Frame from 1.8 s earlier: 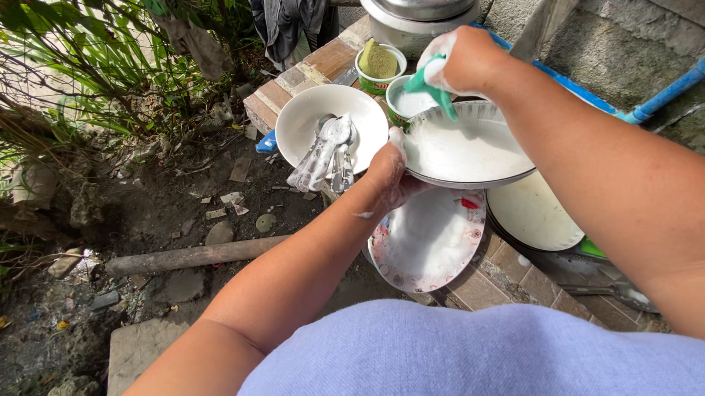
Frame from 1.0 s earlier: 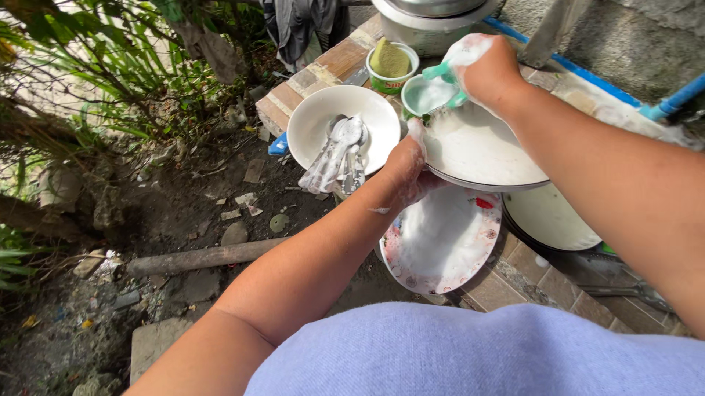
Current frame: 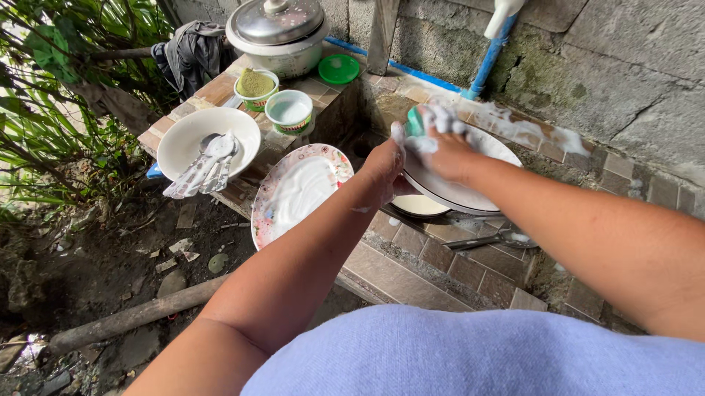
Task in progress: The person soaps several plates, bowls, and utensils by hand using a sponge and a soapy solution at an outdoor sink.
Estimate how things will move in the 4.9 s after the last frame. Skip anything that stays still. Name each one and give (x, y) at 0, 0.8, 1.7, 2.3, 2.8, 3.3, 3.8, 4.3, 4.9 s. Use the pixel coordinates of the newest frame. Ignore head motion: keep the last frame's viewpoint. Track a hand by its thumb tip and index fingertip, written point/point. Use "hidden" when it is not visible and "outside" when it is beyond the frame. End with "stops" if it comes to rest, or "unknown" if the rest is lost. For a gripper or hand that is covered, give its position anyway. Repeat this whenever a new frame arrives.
green sponge: (416, 123) (426, 168) (431, 175) (560, 83) (530, 47) (487, 63) hidden hidden (411, 174)
white dark-rimmed plate: (460, 168) (430, 157) (466, 159) (481, 144) (478, 128) (444, 145) (444, 105) (452, 119) (432, 157)
left hand: (397, 125)/(416, 145) (373, 127)/(394, 145) (410, 115)/(424, 136) (424, 182)/(435, 168) (470, 169)/(480, 180) (459, 166)/(465, 176) (418, 146)/(423, 165) (390, 135)/(389, 133) (377, 154)/(394, 161)
right hand: (409, 140)/(411, 113) (462, 183)/(450, 160) (446, 199)/(436, 170) (566, 90)/(527, 91) (543, 62)/(525, 44) (458, 103)/(461, 74) (460, 132)/(440, 126) (531, 114)/(501, 107) (410, 184)/(405, 170)

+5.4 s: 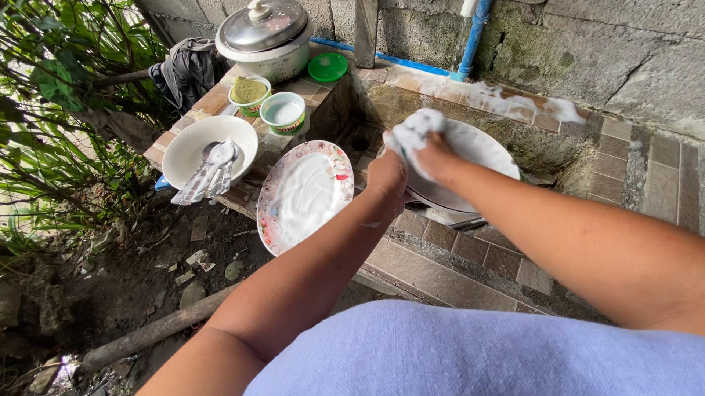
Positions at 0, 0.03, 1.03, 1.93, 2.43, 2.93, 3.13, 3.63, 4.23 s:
green sponge: (412, 134) (397, 144) (432, 162) (452, 179) (488, 181) (475, 193) (473, 194) (472, 196) (435, 156)
white dark-rimmed plate: (460, 165) (450, 161) (307, 172) (299, 181) stops
white dark-rimmed plate: (417, 170) (417, 170) (417, 170) (417, 170) (429, 155) (427, 154) (429, 158) (445, 150) (375, 107)
left hand: (388, 147)/(403, 158) (388, 151)/(402, 155) (255, 164)/(273, 171) (353, 152)/(331, 135) (406, 165)/(390, 159) (381, 169)/(365, 165) (381, 172)/(367, 170) (407, 137)/(400, 142) (324, 83)/(339, 100)
right hand: (391, 146)/(396, 145) (377, 147)/(378, 148) (425, 158)/(427, 169) (439, 179)/(442, 176) (477, 174)/(475, 175) (465, 183)/(463, 183) (462, 185)/(460, 186) (461, 190)/(462, 191) (438, 146)/(432, 151)

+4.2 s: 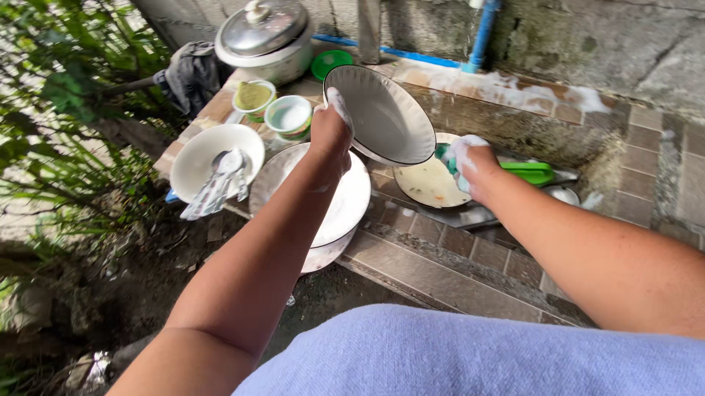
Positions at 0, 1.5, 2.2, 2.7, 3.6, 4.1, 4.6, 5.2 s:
green sponge: (449, 157) (290, 86) (398, 138) (440, 161) (445, 145) (543, 57) (507, 11) (480, 159)
white dark-rimmed plate: (380, 116) (297, 130) (441, 138) (484, 141) (494, 136) (464, 131) (467, 119) (431, 84)
left hand: (331, 86)/(347, 102) (230, 125)/(270, 126) (361, 121)/(390, 128) (406, 117)/(431, 125) (418, 106)/(441, 119) (401, 137)/(397, 153) (445, 185)/(441, 148) (375, 134)/(367, 128)
right hand: (452, 147)/(446, 152) (292, 63)/(287, 63) (402, 155)/(401, 144) (462, 179)/(437, 159) (450, 163)/(434, 134) (538, 34)/(520, 55) outside (517, 97)/(457, 99)

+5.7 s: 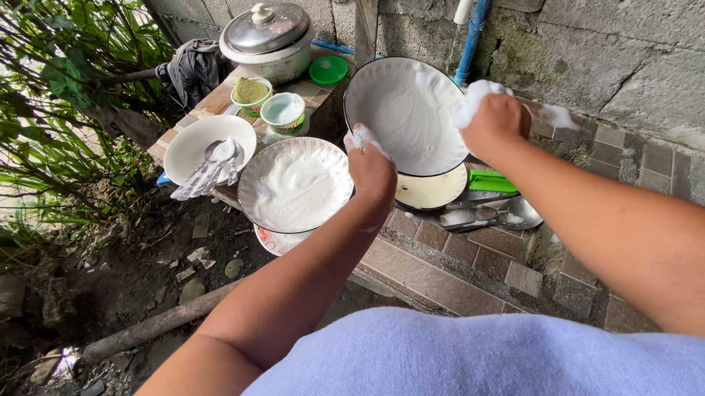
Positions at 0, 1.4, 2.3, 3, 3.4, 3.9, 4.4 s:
green sponge: (471, 105) (386, 152) (369, 179) (460, 185) (535, 209) (530, 237) (517, 244)
white dark-rimmed plate: (408, 117) (338, 156) (308, 178) (296, 182) stops
white dark-rimmed plate: (430, 184) (430, 184) (430, 184) (430, 184) (428, 173) (427, 175) (423, 165)
left hand: (361, 130)/(366, 130) (274, 133)/(305, 155) (246, 195)/(247, 190) (429, 146)/(424, 147) (459, 193)/(427, 172) (417, 188)/(390, 191) (403, 177)/(393, 185)
right hand: (464, 127)/(488, 114) (382, 155)/(390, 152) (357, 163)/(361, 168) (472, 158)/(457, 176) (565, 187)/(536, 194) (551, 213)/(525, 220) (538, 219)/(514, 219)

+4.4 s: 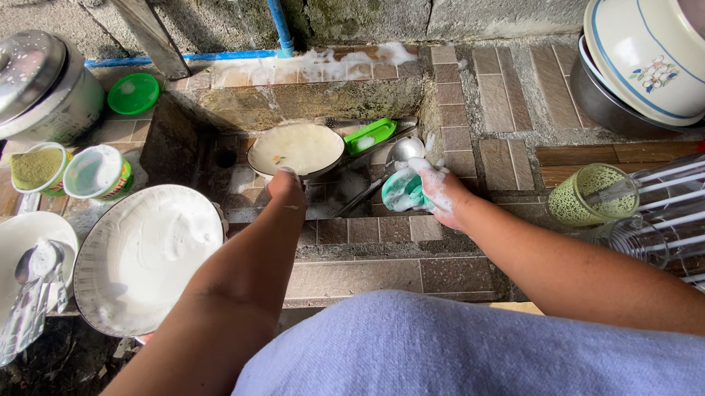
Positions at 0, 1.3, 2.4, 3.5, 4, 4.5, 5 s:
green sponge: (405, 190) (204, 170) (45, 120) (128, 167) (123, 147) (85, 192) (177, 78)
white dark-rimmed plate: (295, 151) (162, 176) outside (87, 152) (102, 156) (132, 160) (122, 164)
left hand: (284, 170)/(280, 182) (69, 177)/(118, 175) outside outside/(66, 155) (3, 160)/(75, 152) (39, 161)/(99, 159) (33, 179)/(91, 167)
right hand: (410, 161)/(393, 168) (207, 179)/(197, 172) (50, 137)/(51, 122) (169, 180)/(139, 153) (144, 204)/(120, 177) (103, 205)/(68, 190) (168, 76)/(179, 64)

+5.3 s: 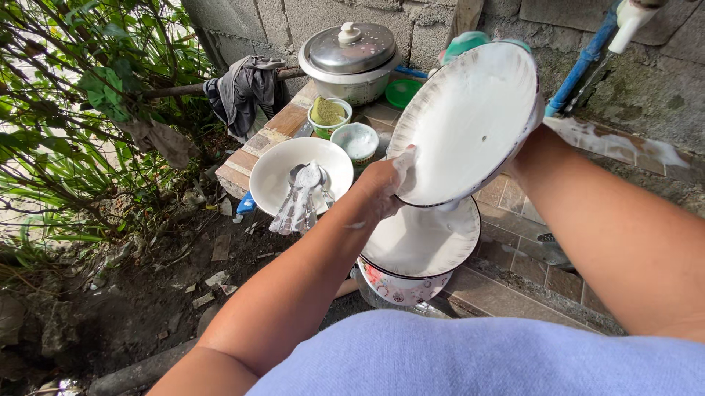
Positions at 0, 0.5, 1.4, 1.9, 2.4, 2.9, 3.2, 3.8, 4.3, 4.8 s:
green sponge: (469, 47) (478, 42) (502, 27) (441, 93) (394, 144) (465, 212) (495, 247) (564, 244) outside outside
white dark-rimmed plate: (464, 123) (423, 106) (434, 102) (399, 111) (456, 166) (394, 190) (382, 197) (385, 218) stops
metal ladle: hidden (630, 259) (630, 259) (630, 259) (630, 259) (630, 259) (630, 259) (630, 259) (630, 259) (609, 266)
left hand: (415, 148)/(424, 158) (375, 135)/(376, 151) (371, 123)/(376, 127) (334, 131)/(332, 134) (376, 163)/(375, 165) (337, 191)/(329, 192) (335, 202)/(311, 207) (495, 197)/(485, 178) (571, 255)/(562, 253) (550, 273)/(544, 266)
right hand: (513, 69)/(494, 75) (503, 69)/(450, 72) (506, 34)/(480, 25) (448, 140)/(423, 132) (396, 182)/(394, 157) (480, 216)/(477, 210) (508, 235)/(493, 230) (587, 249)/(579, 237) outside outside

